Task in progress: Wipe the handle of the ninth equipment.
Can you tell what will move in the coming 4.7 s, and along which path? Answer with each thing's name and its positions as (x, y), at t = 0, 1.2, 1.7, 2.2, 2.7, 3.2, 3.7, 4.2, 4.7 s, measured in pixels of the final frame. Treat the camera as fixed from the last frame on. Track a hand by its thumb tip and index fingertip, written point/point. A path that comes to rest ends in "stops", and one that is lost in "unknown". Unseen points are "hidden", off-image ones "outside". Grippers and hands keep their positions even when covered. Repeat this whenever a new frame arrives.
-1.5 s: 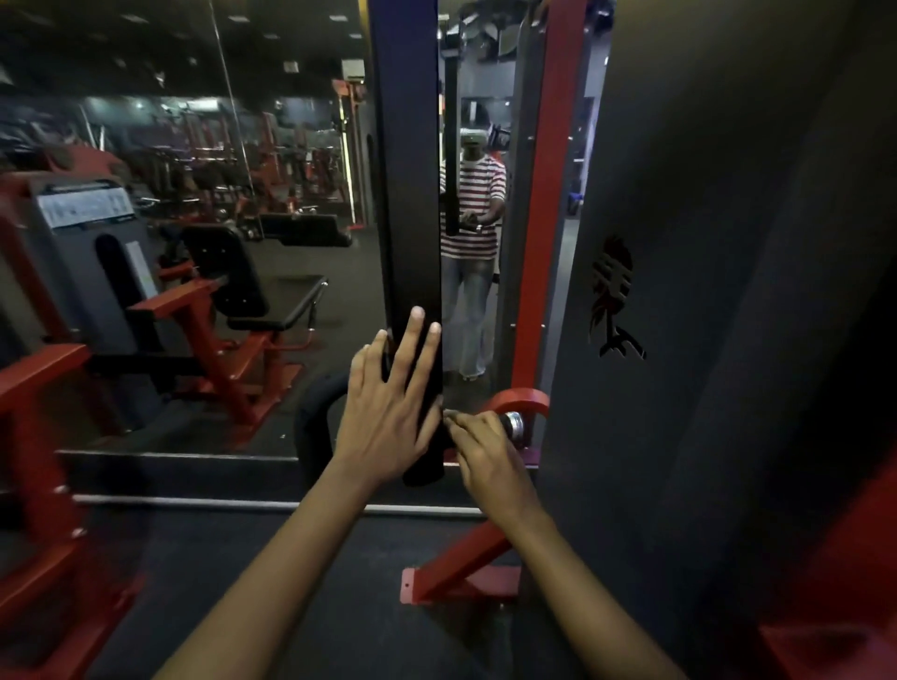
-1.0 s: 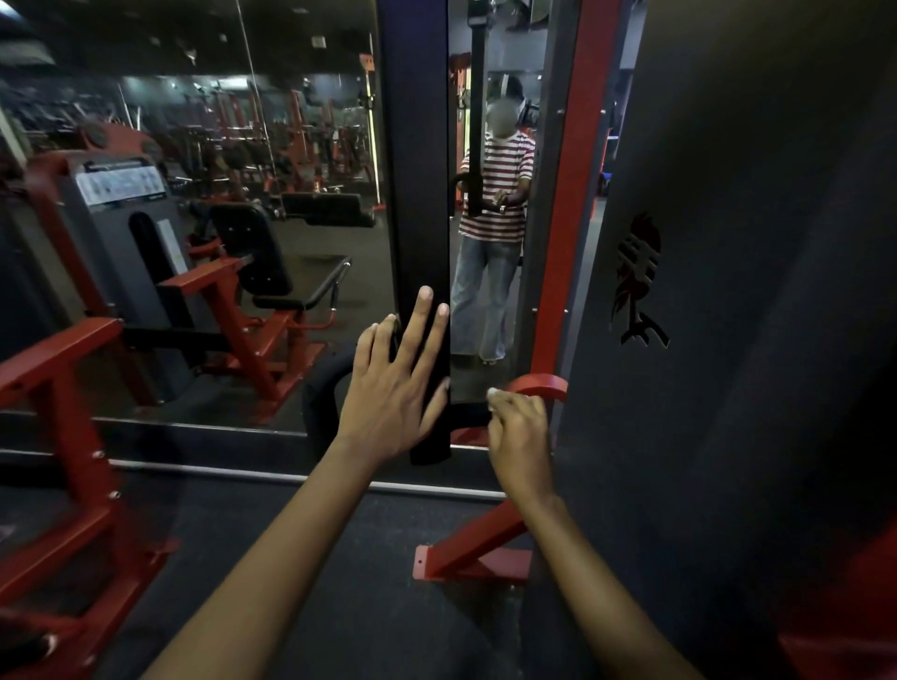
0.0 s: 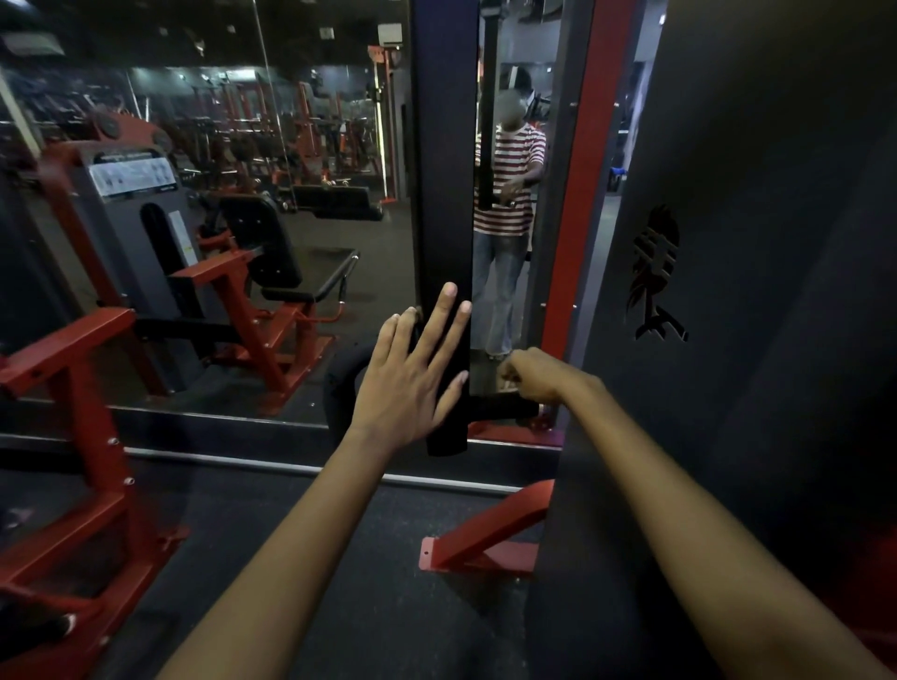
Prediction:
crumpled white wipe: (505, 381) (477, 419) (538, 419) (480, 430) (495, 431) (539, 444) (477, 415) (365, 310) (397, 317)
left hand: (465, 370)/(455, 303) (460, 371)/(450, 302) (460, 371)/(450, 302) (460, 370)/(450, 302) (459, 370)/(451, 302) (449, 351)/(446, 276) (405, 251)/(427, 184) (401, 243)/(418, 178) (410, 248)/(428, 168)
right hand: (522, 381)/(507, 391) (474, 428)/(469, 421) (533, 426)/(536, 422) (487, 436)/(485, 434) (489, 446)/(494, 416) (538, 447)/(531, 428) (478, 406)/(470, 393) (370, 323)/(359, 290) (404, 338)/(391, 313)

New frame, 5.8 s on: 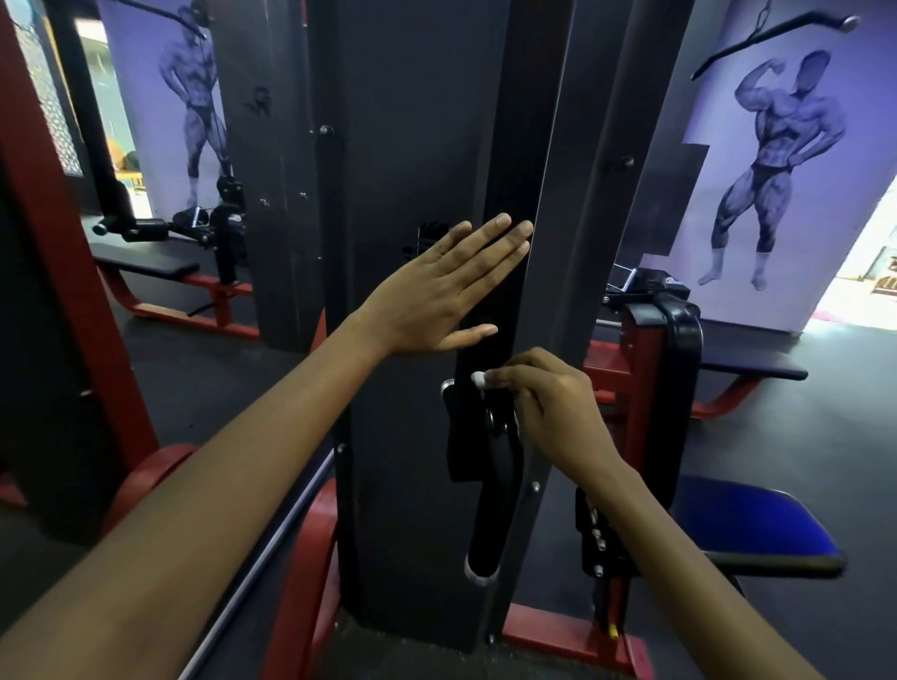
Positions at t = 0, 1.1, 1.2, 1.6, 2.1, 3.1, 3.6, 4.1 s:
crumpled white wipe: (481, 380) (504, 375) (504, 375) hidden hidden (514, 441) (513, 526) (517, 570)
left hand: (501, 318)/(519, 238) (503, 318)/(519, 239) (503, 317)/(518, 239) (498, 317)/(519, 243) (502, 318)/(526, 244) (507, 319)/(526, 246) (519, 364)/(534, 297) (512, 396)/(528, 376)
right hand: (513, 379)/(493, 372) (513, 388)/(506, 376) (517, 386)/(508, 374) (458, 391)/(453, 396) (461, 455)/(462, 459) (523, 447)/(507, 430) (519, 541)/(508, 522) (519, 564)/(514, 552)

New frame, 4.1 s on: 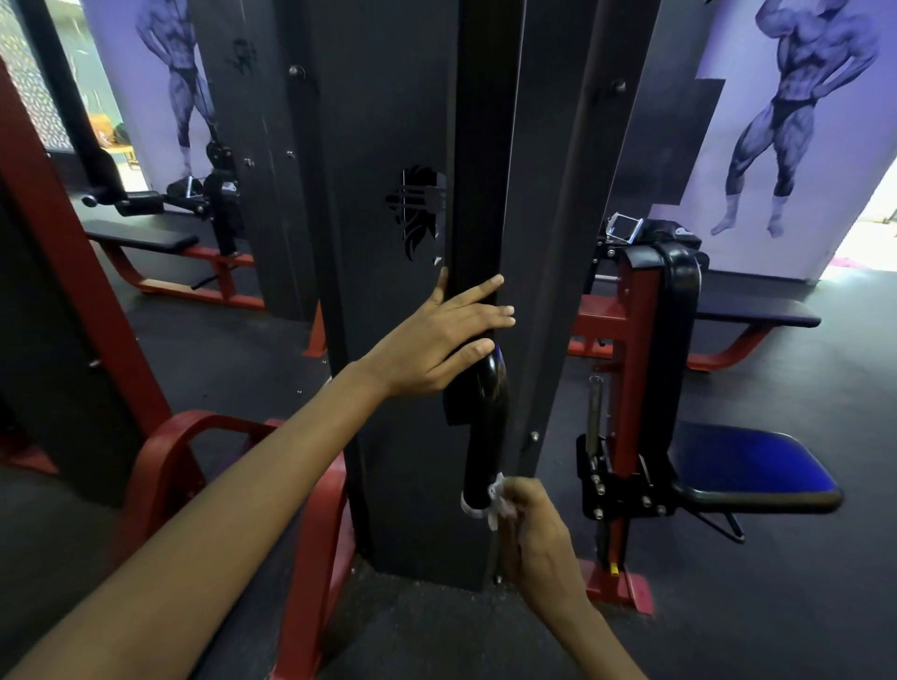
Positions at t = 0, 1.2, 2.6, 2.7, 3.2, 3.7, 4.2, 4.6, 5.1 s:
crumpled white wipe: (498, 502) (519, 415) (479, 402) (462, 390) (483, 394) (507, 399) (529, 403) (526, 401) (523, 399)
left hand: (488, 334)/(507, 315) (484, 337)/(503, 320) (490, 326)/(509, 279) (490, 324)/(505, 285) (493, 323)/(503, 295) (493, 323)/(505, 293) (492, 325)/(503, 303) (490, 325)/(501, 305) (510, 341)/(485, 307)
right hand: (499, 496)/(496, 486) (519, 414)/(514, 388) (491, 412)/(482, 387) (478, 412)/(471, 397) (454, 522)/(451, 519) (456, 462)/(459, 476) (527, 392)/(515, 378) (522, 382)/(516, 377) (521, 391)/(512, 380)

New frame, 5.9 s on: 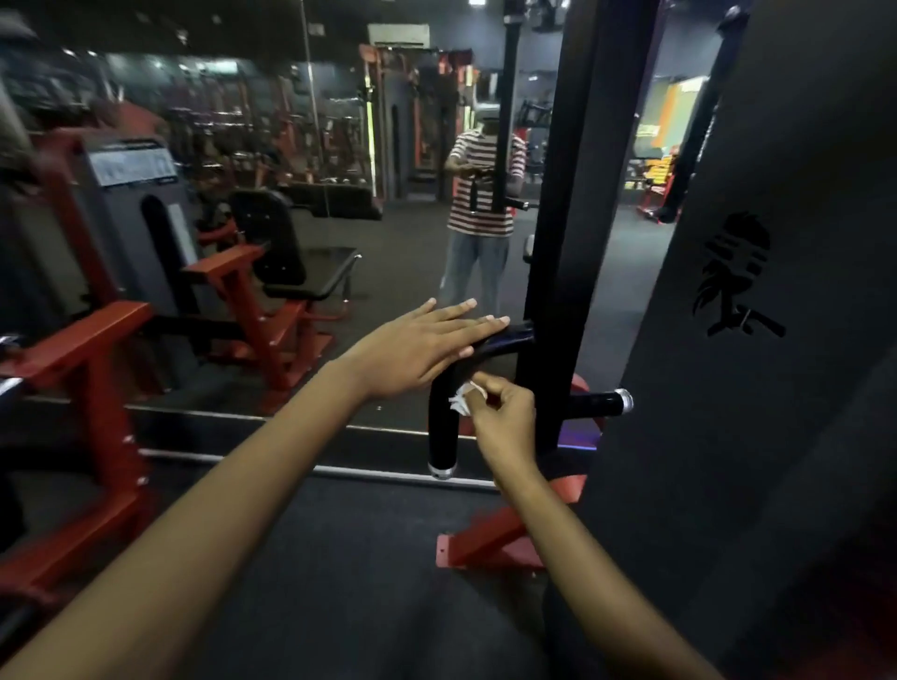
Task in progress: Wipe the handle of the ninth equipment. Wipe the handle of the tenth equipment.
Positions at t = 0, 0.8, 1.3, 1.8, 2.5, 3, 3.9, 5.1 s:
crumpled white wipe: (465, 398) (459, 432) (474, 389) (509, 357) (498, 390) (694, 551) hidden hidden
left hand: (470, 349)/(499, 311) (467, 348)/(494, 310) (465, 346)/(493, 309) (455, 347)/(492, 309) (461, 350)/(484, 310) (567, 505)/(578, 450) unknown
right hand: (467, 388)/(460, 379) (466, 422)/(453, 416) (481, 385)/(479, 369) (498, 366)/(512, 349) (511, 389)/(498, 372) (708, 543)/(693, 538) unknown

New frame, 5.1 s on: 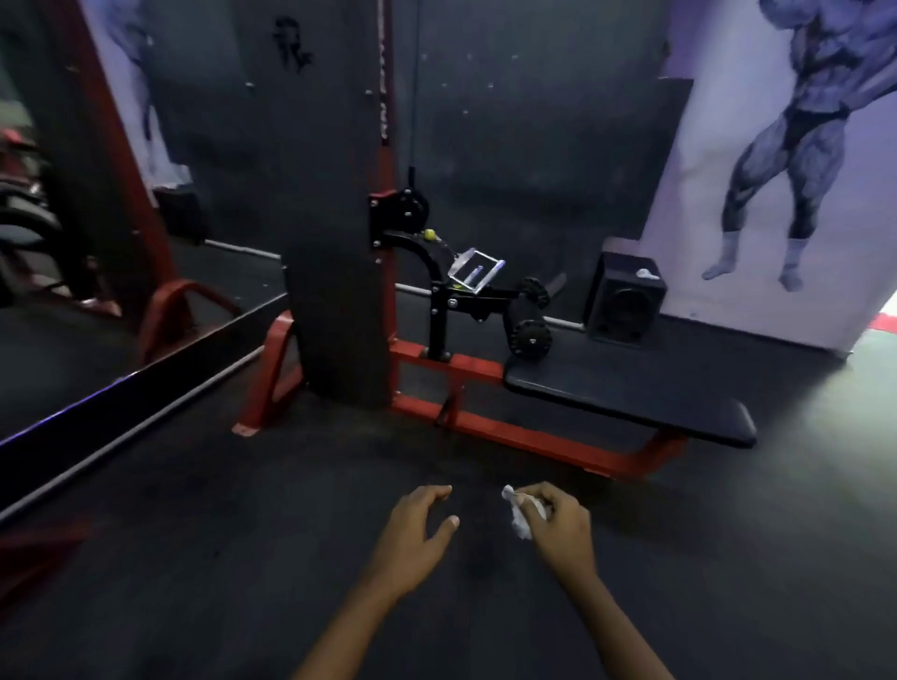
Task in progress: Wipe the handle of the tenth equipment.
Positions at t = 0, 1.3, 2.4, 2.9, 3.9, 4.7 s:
crumpled white wipe: (523, 513) (53, 230) outside outside (31, 221) outside
left hand: (445, 507)/(441, 480) outside outside stops
right hand: (499, 484)/(499, 500) (67, 236)/(53, 231) outside outside (40, 225)/(25, 216) outside

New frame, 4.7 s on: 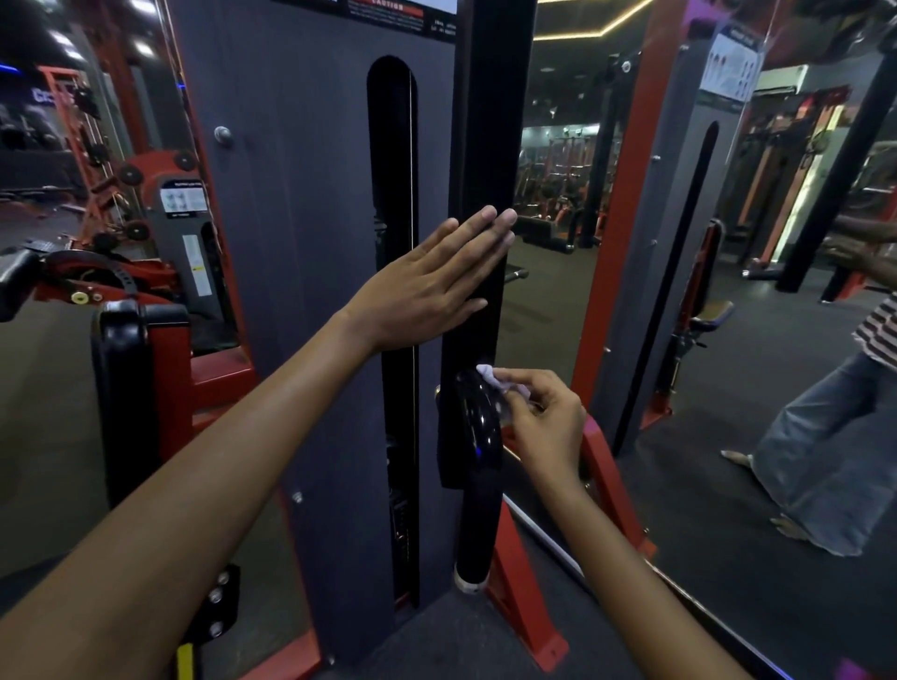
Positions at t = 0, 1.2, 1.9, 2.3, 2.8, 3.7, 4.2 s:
crumpled white wipe: (500, 383) (501, 417) (473, 385) (481, 417) (492, 459) (480, 430) (493, 460)
left hand: (485, 285)/(502, 224) (483, 283)/(500, 225) (480, 290)/(502, 229) (479, 288)/(509, 235) (503, 288)/(534, 244) (493, 304)/(523, 274) (512, 412)/(534, 414)
right hand: (508, 386)/(496, 372) (498, 408)/(498, 405) (480, 383)/(450, 380) (442, 409)/(435, 416) (487, 484)/(483, 510) (486, 427)/(486, 425) (521, 471)/(503, 449)

